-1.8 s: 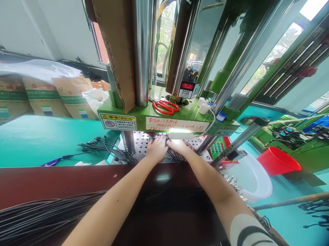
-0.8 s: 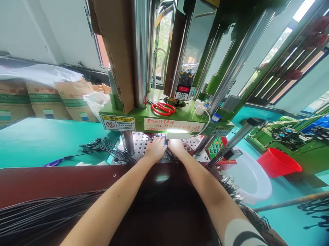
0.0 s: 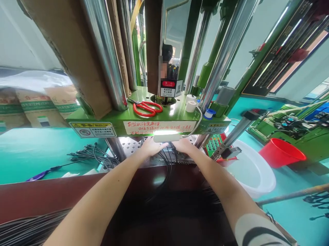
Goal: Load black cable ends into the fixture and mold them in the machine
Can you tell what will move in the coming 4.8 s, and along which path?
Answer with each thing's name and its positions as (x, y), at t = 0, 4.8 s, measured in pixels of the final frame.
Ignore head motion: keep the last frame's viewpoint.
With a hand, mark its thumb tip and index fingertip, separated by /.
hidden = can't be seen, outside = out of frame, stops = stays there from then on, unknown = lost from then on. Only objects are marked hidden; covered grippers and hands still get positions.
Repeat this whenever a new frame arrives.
bunch of black cables with plug ends: (169, 159) (173, 170)
left hand: (167, 144)/(166, 139) outside
right hand: (174, 142)/(169, 142) (228, 230)/(224, 216)

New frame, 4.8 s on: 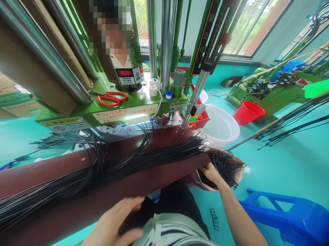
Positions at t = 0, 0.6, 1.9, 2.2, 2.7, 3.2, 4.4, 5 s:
bunch of black cables with plug ends: hidden hidden (190, 146) (191, 149) (209, 168) (175, 178) (156, 171) (161, 177)
left hand: (134, 224)/(138, 200) (162, 153)/(162, 150) (165, 156)/(165, 154) (166, 153)/(164, 154) (174, 154)/(176, 150) (181, 176)/(177, 177) (163, 149)/(163, 155) (173, 155)/(170, 162)
right hand: (199, 165)/(197, 159) (220, 158)/(220, 150) (196, 139)/(195, 143) (203, 138)/(199, 141) (206, 163)/(194, 169) (167, 174)/(158, 170) (168, 130)/(162, 126) (181, 153)/(176, 151)

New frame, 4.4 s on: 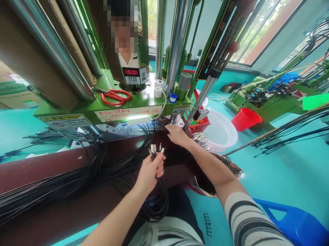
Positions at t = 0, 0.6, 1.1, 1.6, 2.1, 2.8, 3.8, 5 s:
slotted metal fixture bar: hidden (171, 146) (176, 145) (180, 143) (175, 146) (171, 146) (172, 150) (169, 152)
bunch of black cables with plug ends: (156, 174) (161, 182) (169, 182) (160, 180) (166, 186) (163, 188) (163, 192) (162, 194)
left hand: (164, 152)/(163, 158) (174, 159)/(170, 165) (185, 163)/(178, 169) (165, 152)/(167, 153) (175, 162)/(174, 164) (174, 158)/(170, 164) (167, 156)/(165, 161) (163, 154)/(160, 159)
right hand: (169, 132)/(163, 127) (182, 157)/(176, 154) (185, 155)/(178, 151) (188, 155)/(182, 149) (184, 157)/(178, 151) (183, 160)/(177, 151) (183, 161)/(176, 154) (183, 162)/(176, 155)

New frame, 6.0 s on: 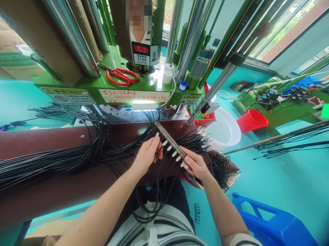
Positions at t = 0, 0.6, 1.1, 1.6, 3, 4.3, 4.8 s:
slotted metal fixture bar: (171, 141) (170, 143) (169, 143) (172, 145) (155, 130) (154, 131) (151, 129)
bunch of black cables with plug ends: (160, 179) (160, 178) (159, 178) (162, 178) (162, 150) (160, 150) (158, 147)
left hand: (161, 137)/(161, 148) (162, 139)/(155, 153) (161, 140)/(153, 153) (164, 143)/(159, 152) (139, 129)/(140, 132) stops
right hand: (185, 156)/(179, 147) (185, 155)/(178, 147) (184, 156)/(177, 148) (186, 157)/(179, 149) (170, 122)/(165, 123) (169, 113)/(164, 113) unknown

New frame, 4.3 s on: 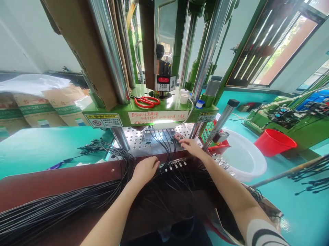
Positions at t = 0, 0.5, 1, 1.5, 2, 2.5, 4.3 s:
slotted metal fixture bar: (172, 163) (170, 161) (175, 161) (179, 158) (179, 158) (179, 158) (169, 167)
slotted metal fixture bar: (160, 130) (160, 130) (160, 130) (160, 130) hidden hidden (166, 150)
bunch of black cables with plug ends: (168, 146) (168, 146) (168, 146) (168, 146) (167, 145) (176, 152) (129, 166)
left hand: (158, 162)/(158, 164) (158, 161)/(158, 163) (158, 162)/(158, 159) (167, 141)/(168, 141) (168, 139)/(169, 133) (173, 138)/(179, 139) (157, 195)/(153, 204)

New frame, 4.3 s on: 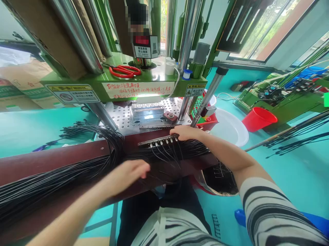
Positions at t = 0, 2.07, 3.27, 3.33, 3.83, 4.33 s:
slotted metal fixture bar: (157, 140) (149, 106) hidden hidden hidden hidden
bunch of black cables with plug ends: (166, 157) (158, 126) stops
left hand: (145, 163)/(143, 171) (141, 113)/(139, 111) (143, 111)/(144, 112) (146, 110)/(145, 109) (148, 112)/(149, 114) (149, 108)/(149, 108)
right hand: (180, 135)/(172, 136) (161, 110)/(161, 113) (157, 111)/(156, 112) (157, 110)/(156, 111) (154, 110)/(154, 111) (154, 108)/(153, 110)

